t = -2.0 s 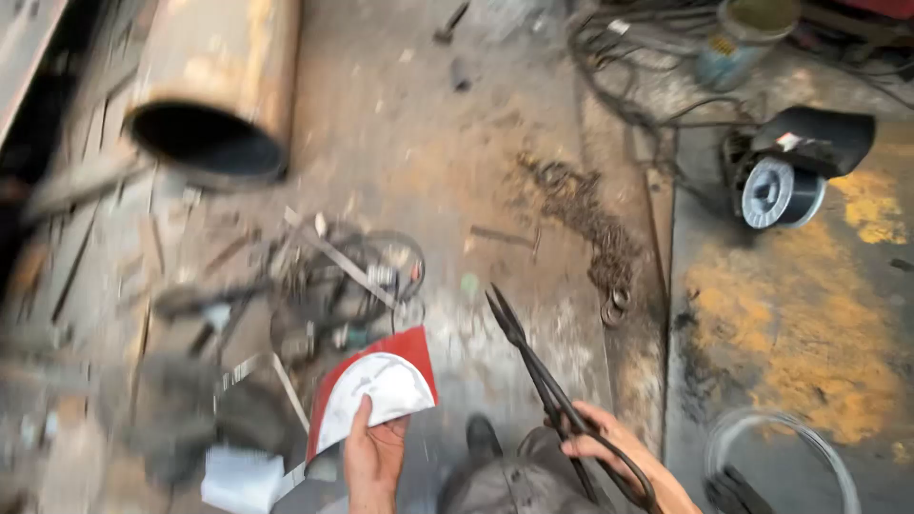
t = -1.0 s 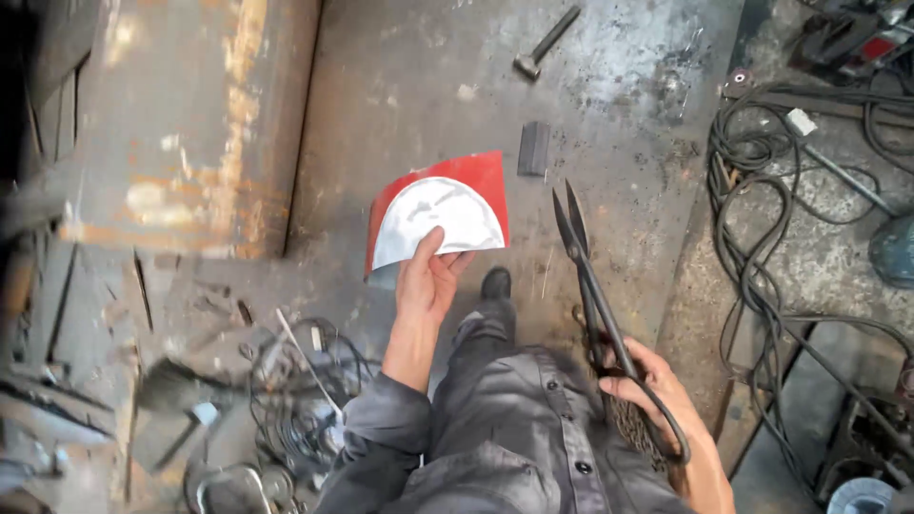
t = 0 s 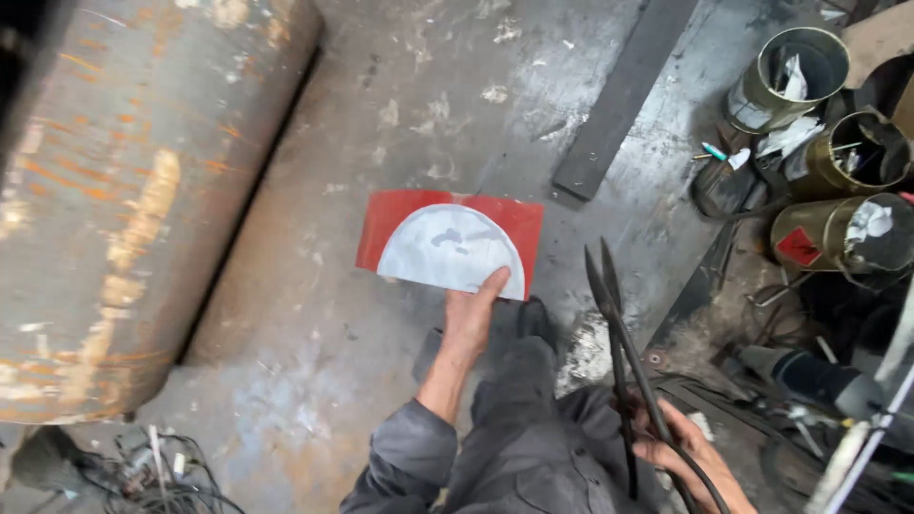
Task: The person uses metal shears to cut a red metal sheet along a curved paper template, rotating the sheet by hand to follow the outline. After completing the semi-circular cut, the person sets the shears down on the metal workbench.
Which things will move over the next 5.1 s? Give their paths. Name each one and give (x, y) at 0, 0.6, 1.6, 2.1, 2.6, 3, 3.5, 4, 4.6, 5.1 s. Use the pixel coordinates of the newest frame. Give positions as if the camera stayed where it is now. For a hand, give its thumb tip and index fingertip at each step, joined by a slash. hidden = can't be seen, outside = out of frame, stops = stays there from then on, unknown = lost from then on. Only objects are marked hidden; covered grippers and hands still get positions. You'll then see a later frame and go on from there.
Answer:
red metal sheet with white paper template: (450, 243) (426, 180) (456, 132) (455, 130) (457, 130) (459, 130) stops
long black metal shears: (636, 374) (615, 233) (593, 216) (593, 222) (592, 216) (593, 215) (595, 214) (595, 216) stops
left hand: (503, 270)/(490, 244) (481, 202)/(470, 193) (519, 126)/(510, 128) (512, 124)/(506, 127) (516, 125)/(512, 128) stops
right hand: (636, 434)/(632, 404) (621, 281)/(617, 261) (602, 266)/(602, 252) (602, 269)/(603, 258) (602, 262)/(598, 249) (603, 259)/(601, 250) (605, 255)/(604, 247) (604, 256)/(601, 248) (600, 253)/(595, 232) (597, 256)/(593, 236)

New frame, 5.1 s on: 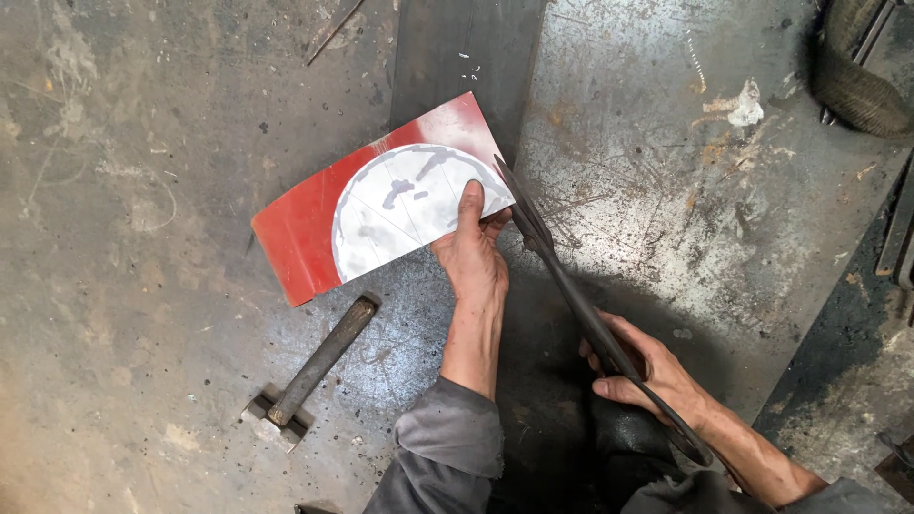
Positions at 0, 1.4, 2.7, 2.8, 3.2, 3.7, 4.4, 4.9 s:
red metal sheet with white paper template: (384, 198) (387, 221) (370, 220) (371, 220) (368, 221) (370, 225) (368, 227) (354, 231)
long black metal shears: (587, 311) (598, 327) (594, 332) (596, 332) (594, 331) (589, 329) (590, 326) (591, 319)
left hand: (472, 187)/(461, 177) (466, 204)/(453, 193) (441, 209)/(438, 194) (440, 211)/(435, 196) (436, 215)/(430, 198) (430, 221)/(418, 201) (429, 229)/(409, 204) (424, 231)/(408, 206)
right hand: (592, 392)/(585, 321) (633, 395)/(605, 328) (624, 415)/(594, 328) (625, 411)/(596, 330) (623, 416)/(598, 332) (619, 422)/(600, 337) (616, 421)/(603, 334) (614, 414)/(604, 330)

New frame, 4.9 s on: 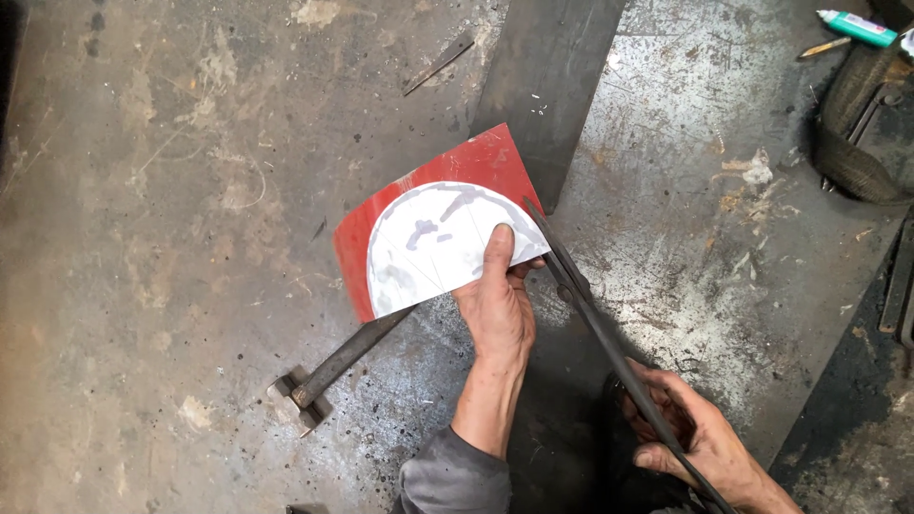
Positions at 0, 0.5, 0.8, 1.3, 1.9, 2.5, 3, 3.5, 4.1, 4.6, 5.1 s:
long black metal shears: (618, 360) (623, 352) (625, 344) (620, 344) (617, 336) (613, 343) (605, 344) (610, 342) (615, 337) (624, 332) (622, 332)
left hand: (499, 232)/(486, 214) (495, 236)/(473, 216) (494, 234)/(473, 213) (501, 234)/(483, 212) (514, 235)/(485, 217) (509, 234)/(488, 222) (507, 237)/(481, 221) (510, 235)/(488, 216) (513, 236)/(480, 209) (523, 233)/(494, 213) (524, 233)/(500, 213)
right hand: (635, 452)/(630, 376) (684, 464)/(640, 359) (689, 463)/(653, 355) (683, 482)/(636, 352) (638, 365)/(600, 352) (666, 436)/(621, 377) (661, 471)/(622, 379) (640, 444)/(623, 376) (627, 436)/(646, 353) (643, 445)/(658, 360) (640, 444)/(649, 361)

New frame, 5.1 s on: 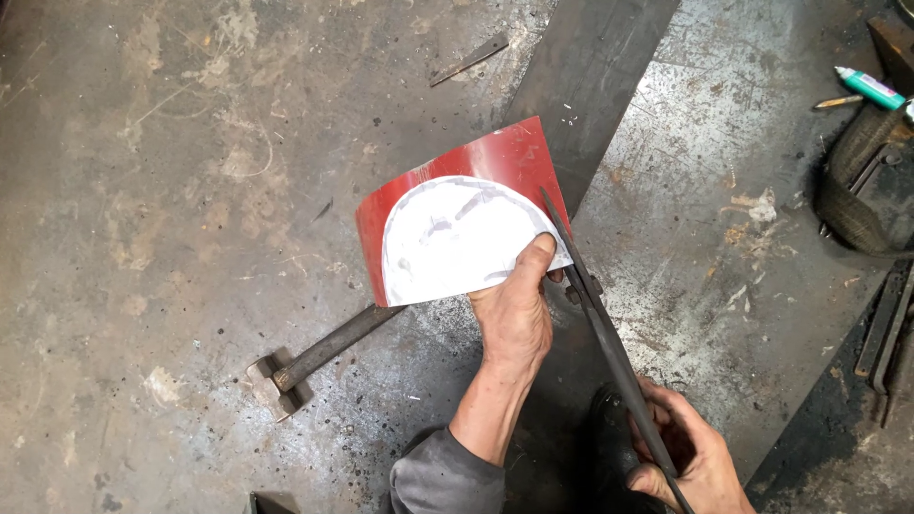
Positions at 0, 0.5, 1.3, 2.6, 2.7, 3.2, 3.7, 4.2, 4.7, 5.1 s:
red metal sheet with white paper template: (464, 216) (463, 215) (455, 213) (465, 223) (469, 223) (462, 221) (455, 217) (450, 230) (454, 232) (421, 211)
long black metal shears: (614, 353) (617, 355) (621, 352) (624, 362) (626, 362) (616, 362) (595, 370) (595, 371) (594, 373) (573, 325)
left hand: (545, 243)/(523, 222) (538, 240)/(520, 222) (534, 239)/(515, 221) (548, 259)/(535, 238) (551, 258)/(540, 239) (541, 259)/(528, 237) (513, 257)/(504, 238) (510, 253)/(500, 238) (513, 258)/(478, 228) (498, 226)/(472, 207)
right hand: (632, 462)/(635, 384) (653, 475)/(636, 380) (673, 460)/(648, 389) (667, 427)/(648, 404) (664, 385)/(637, 413) (658, 401)/(635, 433) (604, 456)/(603, 424) (611, 446)/(607, 403) (608, 470)/(605, 406) (581, 394)/(580, 367)

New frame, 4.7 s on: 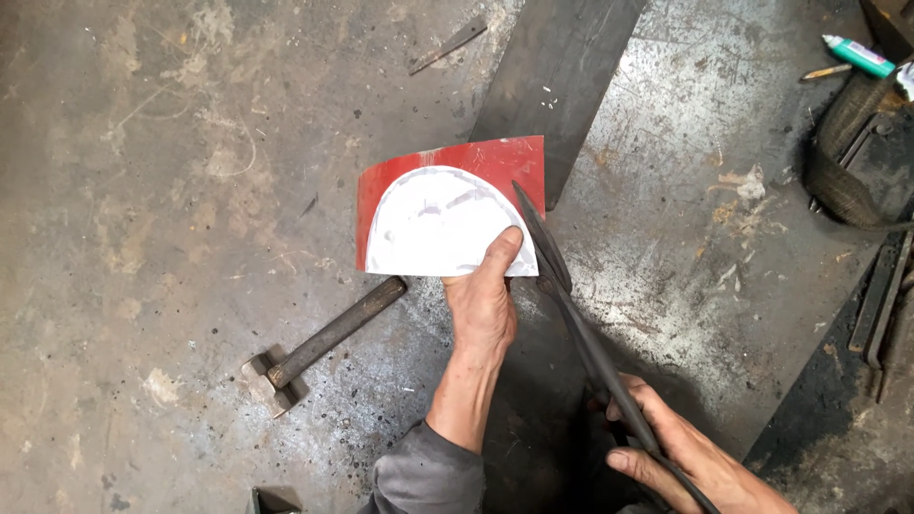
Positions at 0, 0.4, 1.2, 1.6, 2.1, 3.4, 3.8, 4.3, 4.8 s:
red metal sheet with white paper template: (450, 208) (419, 182) (413, 166) (414, 168) (415, 168) (419, 168) (420, 171) stops
long black metal shears: (597, 351) (578, 301) (577, 279) (583, 274) (579, 279) (576, 284) (579, 282) (581, 282) (581, 296)
left hand: (512, 236)/(477, 203) (500, 198)/(473, 177) (497, 181)/(483, 170) (497, 182)/(486, 174) (497, 183)/(485, 174) (497, 187)/(482, 172) (497, 188)/(481, 174) (499, 193)/(482, 178) (498, 195)/(478, 181)
right hand: (605, 448)/(607, 382) (583, 371)/(584, 343) (588, 339)/(594, 322) (601, 332)/(579, 301) (588, 325)/(579, 304) (587, 335)/(576, 291) (602, 323)/(581, 290) (609, 317)/(576, 297) (587, 342)/(578, 302)

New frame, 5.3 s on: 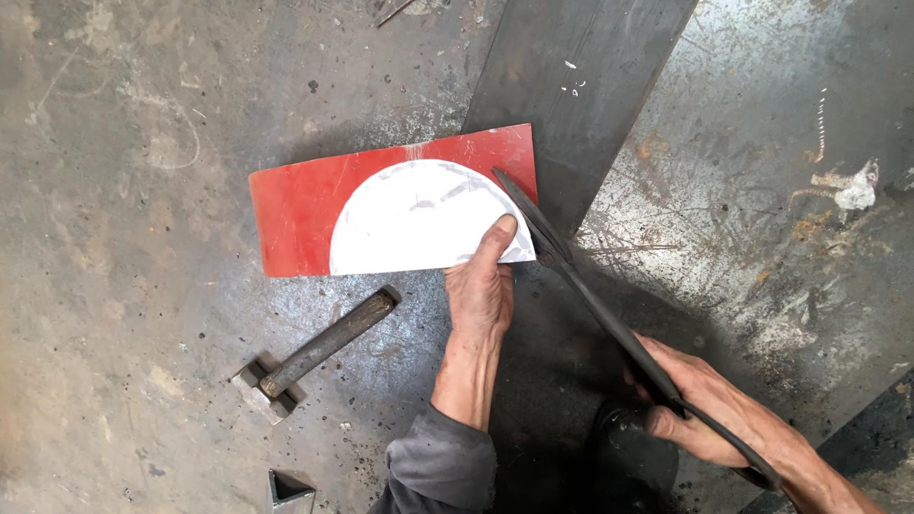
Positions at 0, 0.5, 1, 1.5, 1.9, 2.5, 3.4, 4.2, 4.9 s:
left hand: (505, 226)/(479, 196) (506, 229)/(483, 203) (504, 234)/(490, 215) (507, 233)/(498, 220) (508, 237)/(495, 222) (504, 236)/(495, 223) (505, 244)/(494, 233) (509, 245)/(498, 238) (508, 251)/(497, 244)
right hand: (662, 419)/(609, 340) (623, 394)/(604, 340) (614, 400)/(608, 344) (616, 402)/(609, 344) (614, 393)/(608, 326) (613, 384)/(613, 331) (611, 388)/(598, 333) (609, 401)/(601, 348) (615, 388)/(599, 322)

